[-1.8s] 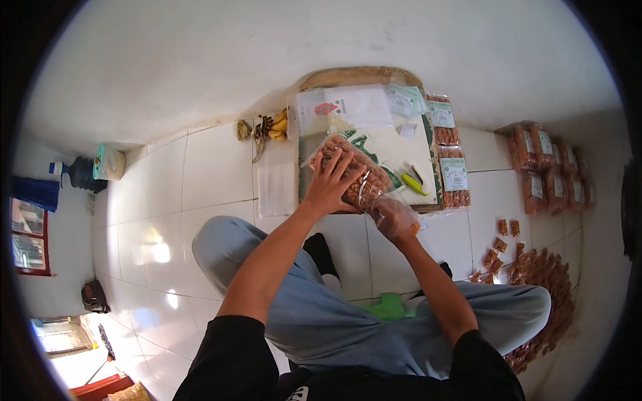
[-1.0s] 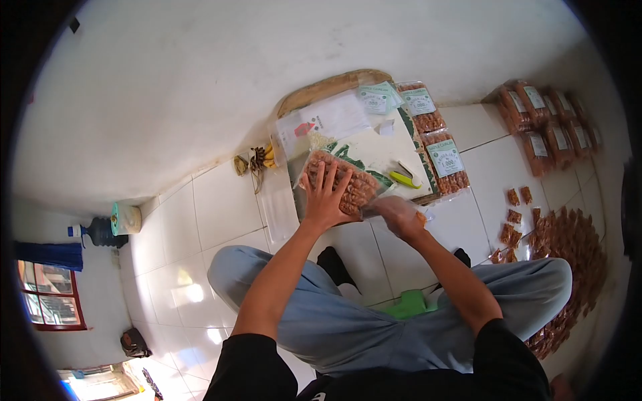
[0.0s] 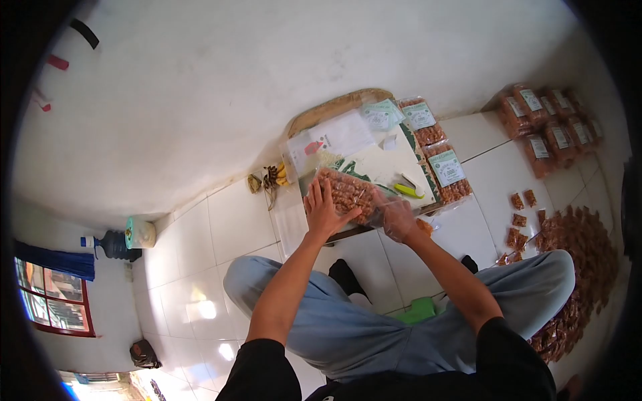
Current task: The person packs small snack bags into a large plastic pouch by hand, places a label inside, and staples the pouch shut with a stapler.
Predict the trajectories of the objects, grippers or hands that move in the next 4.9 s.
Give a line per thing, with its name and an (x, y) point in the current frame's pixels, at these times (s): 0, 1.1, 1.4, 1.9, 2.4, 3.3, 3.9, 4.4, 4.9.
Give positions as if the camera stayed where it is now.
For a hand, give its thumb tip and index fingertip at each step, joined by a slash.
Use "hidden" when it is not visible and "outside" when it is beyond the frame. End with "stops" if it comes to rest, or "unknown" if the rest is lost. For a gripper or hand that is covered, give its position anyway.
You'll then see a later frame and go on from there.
green and white paper label: hidden (384, 113) (378, 115) (378, 113) (384, 112) (390, 113) (394, 111) (419, 130) (437, 227)
left hand: (360, 212)/(324, 180) (369, 206)/(341, 178) stops
right hand: (389, 216)/(376, 190) (405, 115)/(405, 114) (386, 111)/(393, 109) (384, 111)/(392, 103) (394, 101)/(397, 100) (398, 98)/(404, 101) (404, 105)/(405, 106) (432, 133)/(432, 129) (443, 229)/(440, 224)

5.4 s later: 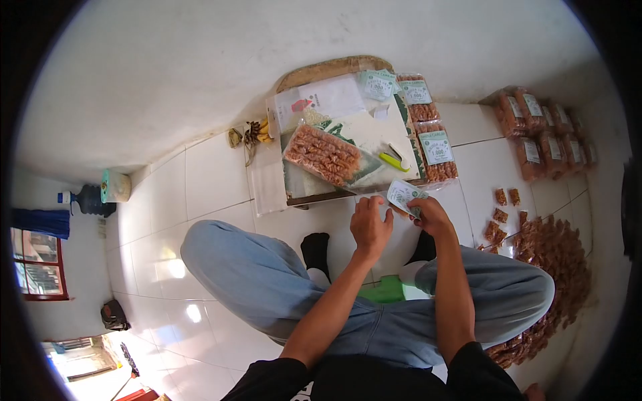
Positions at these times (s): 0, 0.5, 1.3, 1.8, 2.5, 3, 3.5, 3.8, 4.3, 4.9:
green and white paper label: (406, 197) (386, 186) (353, 172) (348, 170) (346, 171) (341, 167) (345, 171) (347, 171) (343, 173) (340, 171)
left hand: (388, 209)/(382, 202) (386, 205)/(381, 206) (385, 208)/(381, 210) (379, 206)/(375, 203) (322, 158)/(294, 135) (330, 166)/(290, 137) (385, 197)/(370, 183) (402, 217)/(390, 202) (389, 209)/(379, 197) (384, 208)/(384, 194)
right hand: (410, 204)/(406, 202) (393, 190)/(390, 188) (358, 172)/(353, 171) (361, 174)/(360, 190) (377, 196)/(356, 181) (364, 191)/(338, 174) (376, 208)/(366, 183) (374, 198)/(359, 182) (364, 200)/(351, 179) (359, 196)/(346, 178)

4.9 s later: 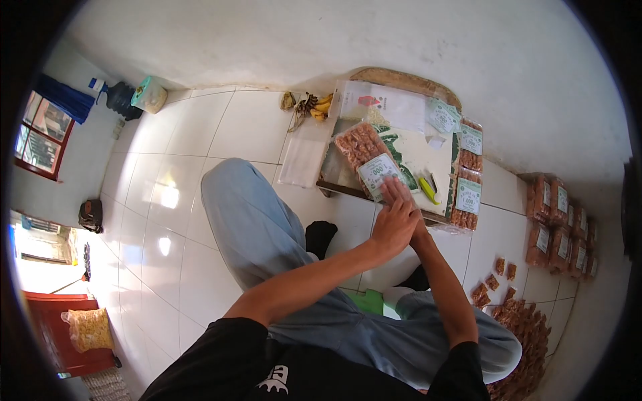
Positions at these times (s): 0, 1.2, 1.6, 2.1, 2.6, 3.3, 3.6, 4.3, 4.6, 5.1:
green and white paper label: (381, 175) (376, 167) (374, 159) (375, 157) (375, 155) (378, 161) stops
left hand: (407, 226)/(413, 214) (374, 165)/(362, 127) (376, 165)/(361, 126) (374, 165)/(355, 125) (374, 163)/(353, 126) (366, 142)/(354, 126) (367, 147)/(353, 130) (369, 158)/(354, 132) (368, 157)/(354, 131) (365, 162)/(352, 128)
right hand: (387, 206)/(385, 185) (388, 197)/(375, 175) (382, 190)/(375, 168) (390, 195)/(383, 171) (390, 191)/(384, 170) (412, 204)/(401, 184) (399, 193)/(390, 174) (399, 197)/(390, 178) (399, 194)/(388, 176) (407, 202)/(402, 181)

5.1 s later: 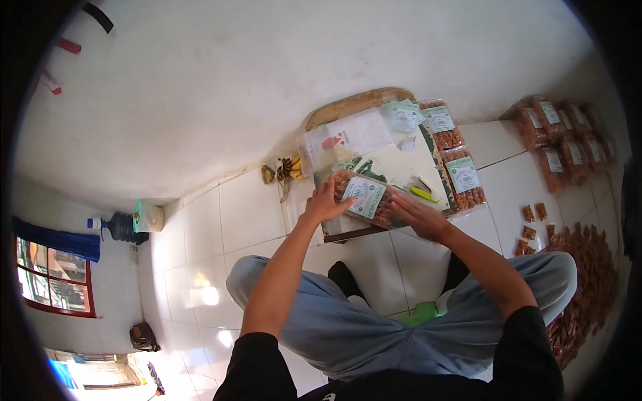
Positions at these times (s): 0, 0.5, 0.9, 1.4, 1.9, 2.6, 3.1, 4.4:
clear plastic pouch of snack bags: (365, 198) (366, 198) (368, 200) (365, 198) (365, 200) (363, 199) (366, 201) (347, 189)
green and white paper label: (363, 196) (373, 203) (373, 204) (374, 205) (374, 204) (375, 203) (366, 200) (359, 207)
left hand: (354, 202)/(329, 177) (367, 228)/(387, 178) (367, 229)/(384, 181) (373, 229)/(387, 180) (375, 230)/(386, 179) (376, 226)/(380, 177) (358, 227)/(359, 175) (361, 203)/(334, 175)
right hand: (408, 217)/(393, 203) (427, 248)/(422, 229) (424, 218)/(412, 214) (400, 211)/(390, 206) (397, 212)/(390, 209) (401, 202)/(397, 202) (425, 185)/(417, 199) (345, 174)/(346, 167)

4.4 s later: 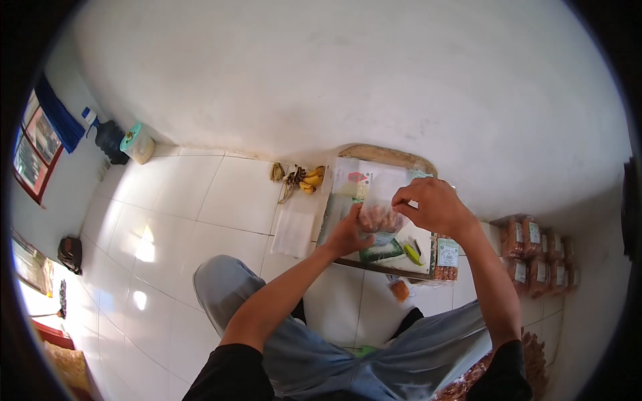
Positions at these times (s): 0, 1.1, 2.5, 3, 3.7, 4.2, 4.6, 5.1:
clear plastic pouch of snack bags: (379, 221) (392, 217) (385, 217) (387, 218) (394, 224) (398, 227) (400, 228) (393, 229)
left hand: (373, 237)/(364, 204) (379, 238)/(379, 220) (371, 237)/(356, 207) (371, 237)/(371, 203) (373, 235)/(384, 214) (393, 233)/(392, 222) (391, 226)/(392, 224) (388, 224)/(385, 222)
right hand: (400, 208)/(400, 204) (412, 189)/(410, 181) (412, 186)/(412, 173) (417, 216)/(431, 189) (416, 226)/(413, 209) (423, 223)/(431, 214) (422, 212)/(422, 191) (403, 236)/(404, 221)

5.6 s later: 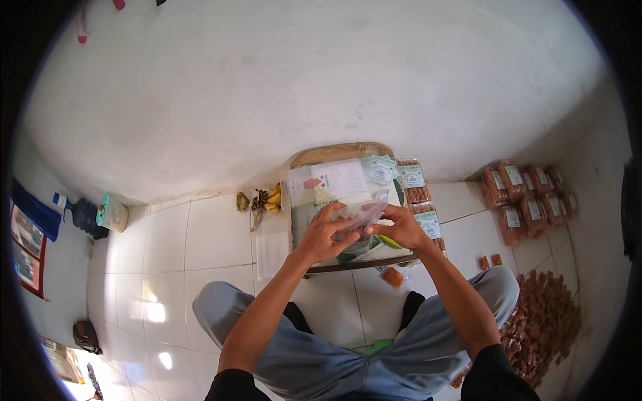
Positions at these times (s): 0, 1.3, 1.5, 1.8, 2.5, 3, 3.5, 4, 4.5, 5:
clear plastic pouch of snack bags: (355, 226) (349, 220) (348, 219) (350, 221) (349, 220) (348, 220) (351, 224) (347, 223) (341, 223) (345, 227)
left hand: (358, 237)/(353, 223) (339, 213)/(340, 211) (337, 213)/(338, 210) (339, 213)/(338, 210) (337, 212)/(337, 211) (335, 211)/(334, 206) (338, 213)/(338, 212) (339, 210)/(339, 209) (341, 212)/(328, 194) (339, 219)/(332, 215)
right hand: (367, 225)/(364, 216) (364, 215)/(362, 207) (359, 212)/(357, 206) (362, 203)/(358, 205) (357, 194)/(354, 197) (352, 192)/(347, 193) (348, 191)/(354, 193) (348, 219)/(351, 202) (349, 214)/(348, 210) (357, 218)/(355, 211)

